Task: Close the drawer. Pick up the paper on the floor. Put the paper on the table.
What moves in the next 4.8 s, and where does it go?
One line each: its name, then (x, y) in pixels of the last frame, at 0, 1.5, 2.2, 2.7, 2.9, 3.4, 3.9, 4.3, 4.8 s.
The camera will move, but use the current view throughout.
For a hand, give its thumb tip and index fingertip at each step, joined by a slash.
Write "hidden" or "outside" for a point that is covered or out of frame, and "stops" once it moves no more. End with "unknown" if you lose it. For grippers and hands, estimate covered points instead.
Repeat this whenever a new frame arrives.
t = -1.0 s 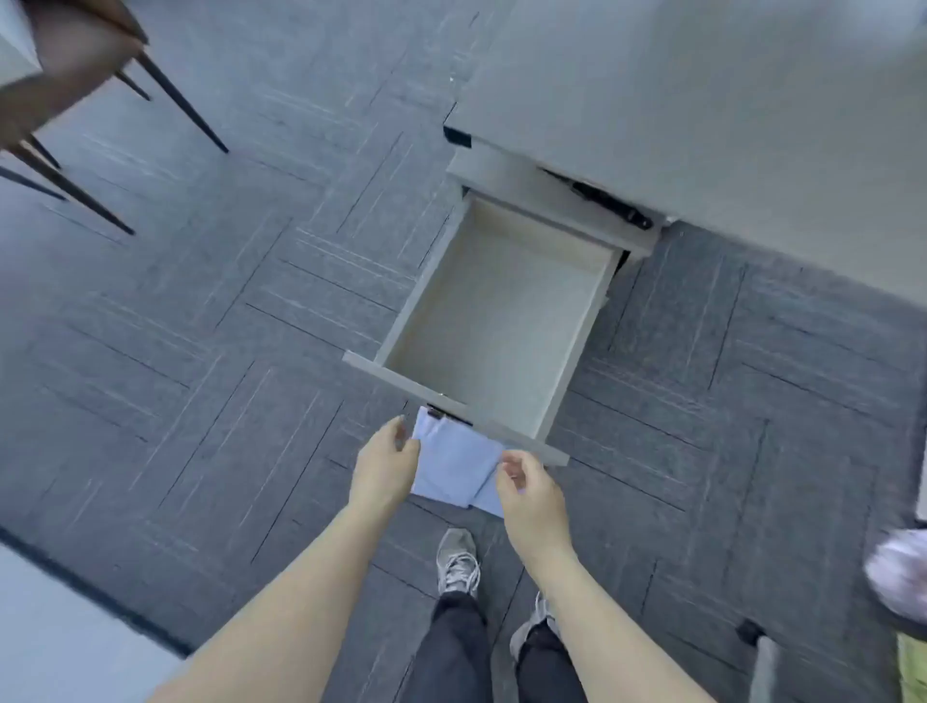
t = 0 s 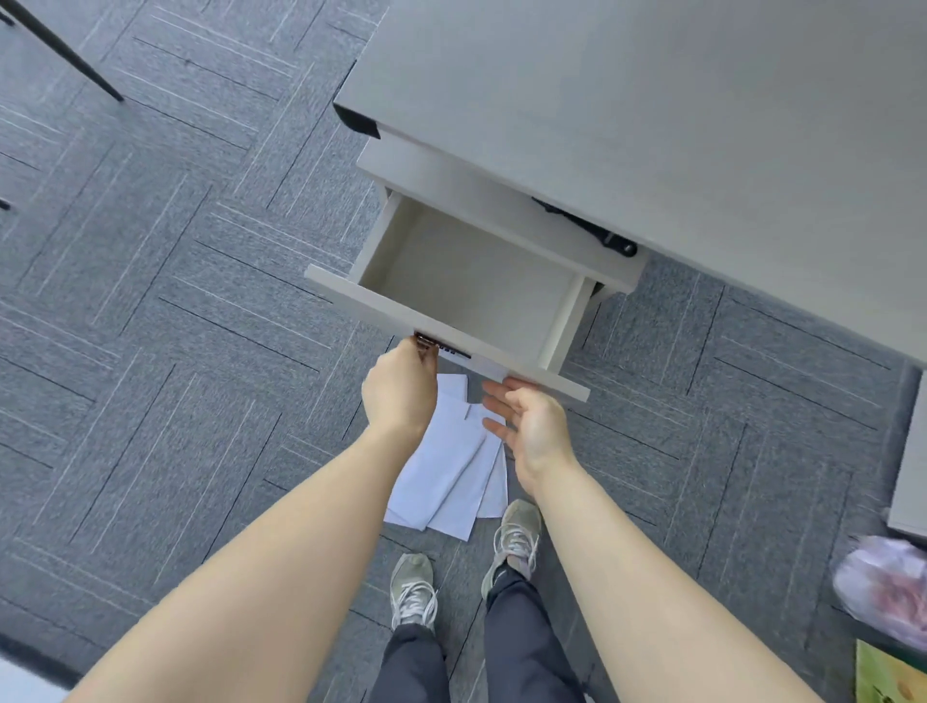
white drawer with black lock: (446, 342) (491, 256) (491, 256) (491, 256) (491, 256) (491, 256) (491, 256) (491, 256) hidden
stack of white paper sheets: (446, 461) (446, 461) (429, 457) (432, 456) (432, 456) (379, 354) hidden outside outside
left hand: (427, 344)/(417, 360) (447, 321)/(441, 321) (375, 451)/(361, 453) (406, 451)/(391, 449) (417, 457)/(415, 449) (337, 413)/(331, 401) unknown
right hand: (508, 397)/(497, 383) (531, 351)/(525, 334) (490, 463)/(506, 468) (465, 457)/(477, 455) (450, 456)/(460, 452) (421, 409)/(434, 412) unknown

